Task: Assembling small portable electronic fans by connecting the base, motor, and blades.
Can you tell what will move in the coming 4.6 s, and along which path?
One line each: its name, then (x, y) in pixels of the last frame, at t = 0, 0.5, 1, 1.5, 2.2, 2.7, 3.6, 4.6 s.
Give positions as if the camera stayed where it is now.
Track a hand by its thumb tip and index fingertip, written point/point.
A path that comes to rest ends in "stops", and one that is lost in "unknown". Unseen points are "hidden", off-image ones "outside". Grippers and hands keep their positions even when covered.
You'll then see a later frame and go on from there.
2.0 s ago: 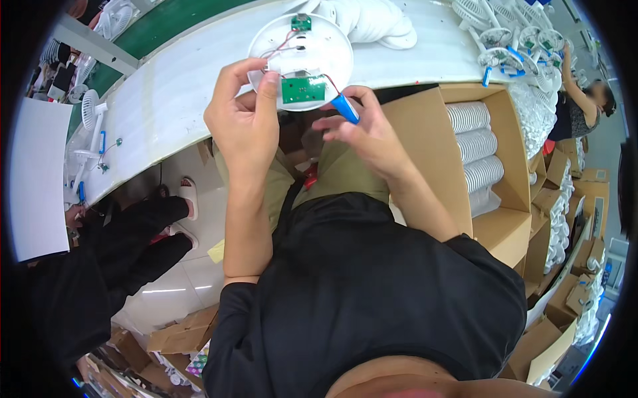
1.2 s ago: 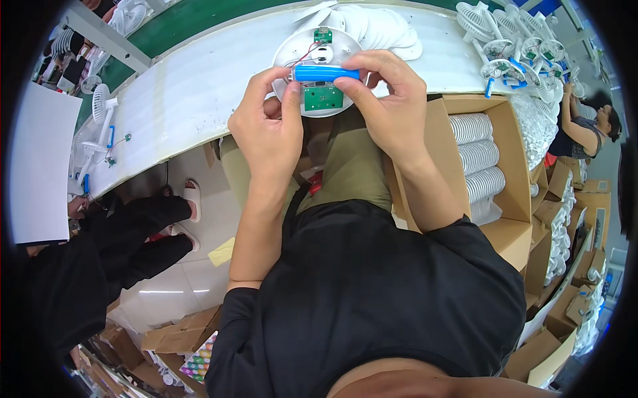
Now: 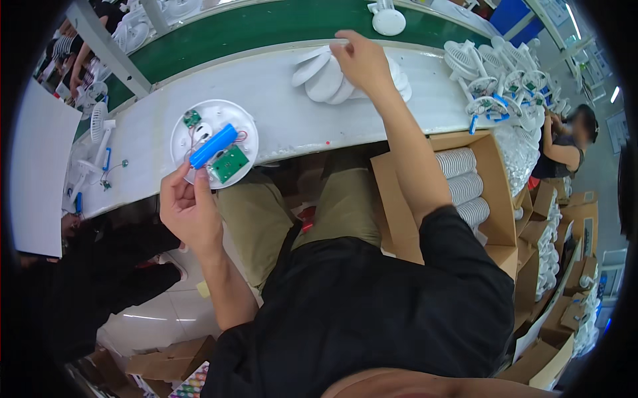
white portable fan: (214, 142) (218, 149) (215, 158) (226, 161) (225, 155) (227, 159) (216, 124) (289, 182)
round white base cover: (327, 55) (289, 63) (283, 93) (320, 147) (246, 177) (246, 182) (211, 185) (249, 231)
blue cylindrical battery: (213, 146) (221, 153) (217, 162) (230, 166) hidden hidden hidden hidden
left hand: (198, 171)/(189, 162) (194, 175)/(183, 158) (192, 184)/(169, 167) (206, 190)/(181, 174) (231, 214)/(199, 191) (232, 216)/(201, 195) (174, 167)/(194, 174) (198, 203)/(236, 194)
right hand: (332, 47)/(338, 39) (289, 57)/(288, 41) (288, 99)/(284, 76) (324, 138)/(313, 99) (251, 175)/(250, 133) (250, 186)/(247, 137) (222, 202)/(215, 171) (269, 237)/(240, 173)

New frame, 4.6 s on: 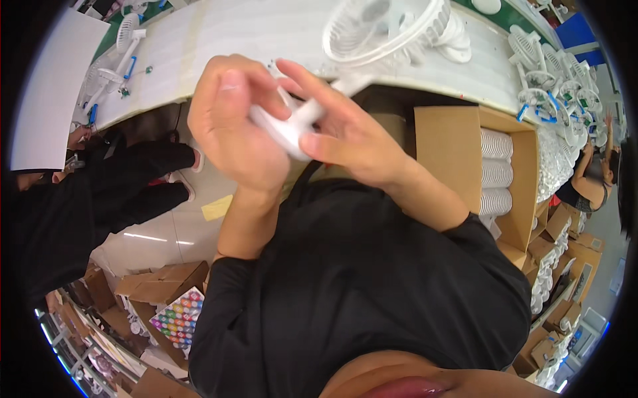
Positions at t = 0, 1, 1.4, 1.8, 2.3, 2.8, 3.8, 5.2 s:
white portable fan: (339, 85) (346, 109) (361, 132) (356, 115) (371, 126) (354, 136) outside outside
round white base cover: (276, 132) hidden hidden hidden (276, 156) (280, 174) outside outside
left hand: (222, 76)/(272, 81) (173, 85)/(244, 87) (190, 119)/(269, 143) (188, 147)/(274, 140) (208, 161)/(229, 78) (251, 164)/(275, 106) (271, 43)/(270, 43) outside
right hand: (300, 142)/(279, 70) (287, 185)/(261, 93) (290, 215)/(269, 101) (290, 207)/(279, 83) (314, 232)/(304, 63) (306, 243)/(285, 117) outside outside

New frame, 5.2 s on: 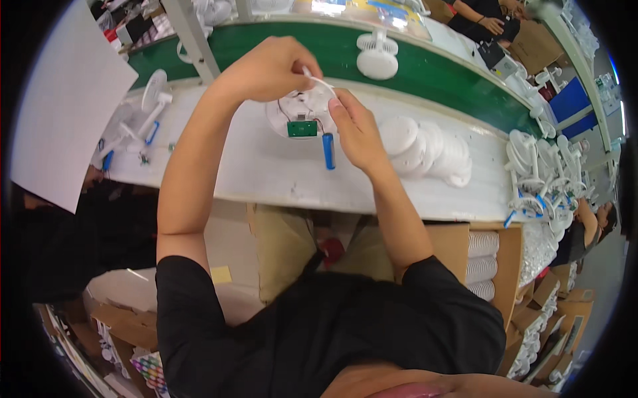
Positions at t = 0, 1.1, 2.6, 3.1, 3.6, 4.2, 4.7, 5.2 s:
white portable fan: (302, 107) (332, 257) (336, 194) (349, 227) (335, 223) (334, 216) (321, 204) (317, 212)
round white base cover: (397, 135) (397, 135) (397, 135) (397, 135) (397, 135) (397, 135) (397, 135) (371, 154)
blue cylindrical battery: (329, 150) (336, 359) (397, 272) (394, 340) (340, 319) (352, 262) (331, 229) (324, 235)
left hand: (308, 84)/(310, 80) (313, 212)/(305, 206) (306, 190)/(297, 180) (318, 207)/(314, 199) (307, 204)/(304, 197) (306, 196)/(295, 194) (285, 207)/(280, 199) (281, 219)/(262, 187)
right hand: (331, 100)/(325, 102) (355, 215)/(361, 194) (368, 227)/(368, 201) (369, 207)/(371, 186) (356, 198)/(355, 184) (353, 202)/(341, 181) (412, 113)/(418, 109) (376, 154)/(383, 133)

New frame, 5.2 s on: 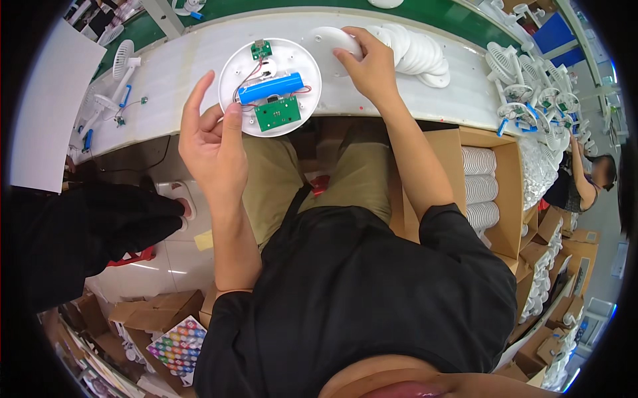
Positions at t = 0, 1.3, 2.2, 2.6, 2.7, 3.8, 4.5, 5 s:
white portable fan: (270, 87) (268, 93) (275, 130) (277, 135) (279, 133) (318, 138) (320, 150) (331, 160)
round white base cover: (332, 50) (285, 113) (275, 144) (276, 158) (276, 159) (253, 199) (258, 208) (260, 212)
left hand: (237, 104)/(216, 79) (251, 144)/(227, 119) (243, 185)/(219, 153) (247, 186)/(236, 158) (239, 182)/(237, 155) (178, 154)/(232, 147) (209, 177)/(257, 164) (225, 185)/(267, 199)
right hand: (337, 51)/(342, 31) (315, 107)/(317, 67) (295, 159)/(293, 118) (272, 175)/(272, 136) (271, 178)/(269, 139) (294, 219)/(262, 143) (276, 221)/(254, 147) (290, 247)/(263, 157)

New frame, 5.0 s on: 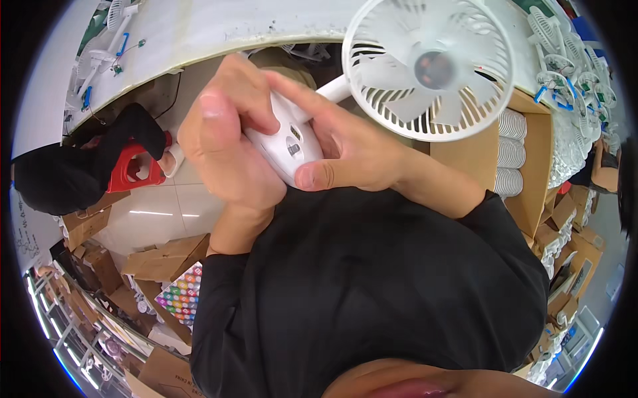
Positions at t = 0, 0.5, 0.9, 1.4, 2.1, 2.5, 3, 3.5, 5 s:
white portable fan: (354, 90) (368, 90) (387, 113) (395, 119) (356, 44) outside outside stops
round white base cover: (250, 146) (251, 152) (252, 157) (263, 146) (265, 122) outside outside stops
blue cylindrical battery: hidden hidden hidden hidden hidden outside outside outside (332, 62)
left hand: (198, 103)/(265, 126) (196, 111)/(269, 124) (162, 77)/(258, 71) (164, 130)/(267, 33) (213, 58)/(242, 42) outside (257, 3)/(257, 1) outside (304, 24)/(290, 16)
right hand: (296, 191)/(268, 79) (298, 195)/(274, 60) (300, 206)/(277, 43) (322, 207)/(304, 92) (298, 141)/(259, 32) outside outside outside outside

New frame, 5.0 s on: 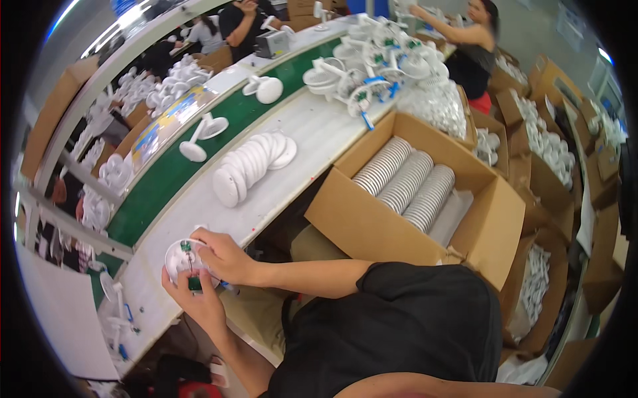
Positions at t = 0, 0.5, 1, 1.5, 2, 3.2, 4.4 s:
white portable fan: (191, 263) (192, 261) (189, 265) (186, 270) (193, 249) (197, 271) (193, 253)
blue cylindrical battery: (223, 283) (229, 280) hidden hidden hidden (235, 279) (254, 227)
left hand: (202, 273)/(194, 274) (185, 271)/(187, 269) (187, 278)/(184, 275) (185, 284)/(185, 282) (182, 286)/(181, 280) (190, 276)/(168, 267) (184, 264)/(184, 262)
right hand: (201, 249)/(194, 244) (202, 260)/(192, 253) (192, 270)/(186, 265) (186, 274)/(187, 274) (189, 279)/(190, 280) (192, 266)/(184, 262) (249, 246)/(244, 231)

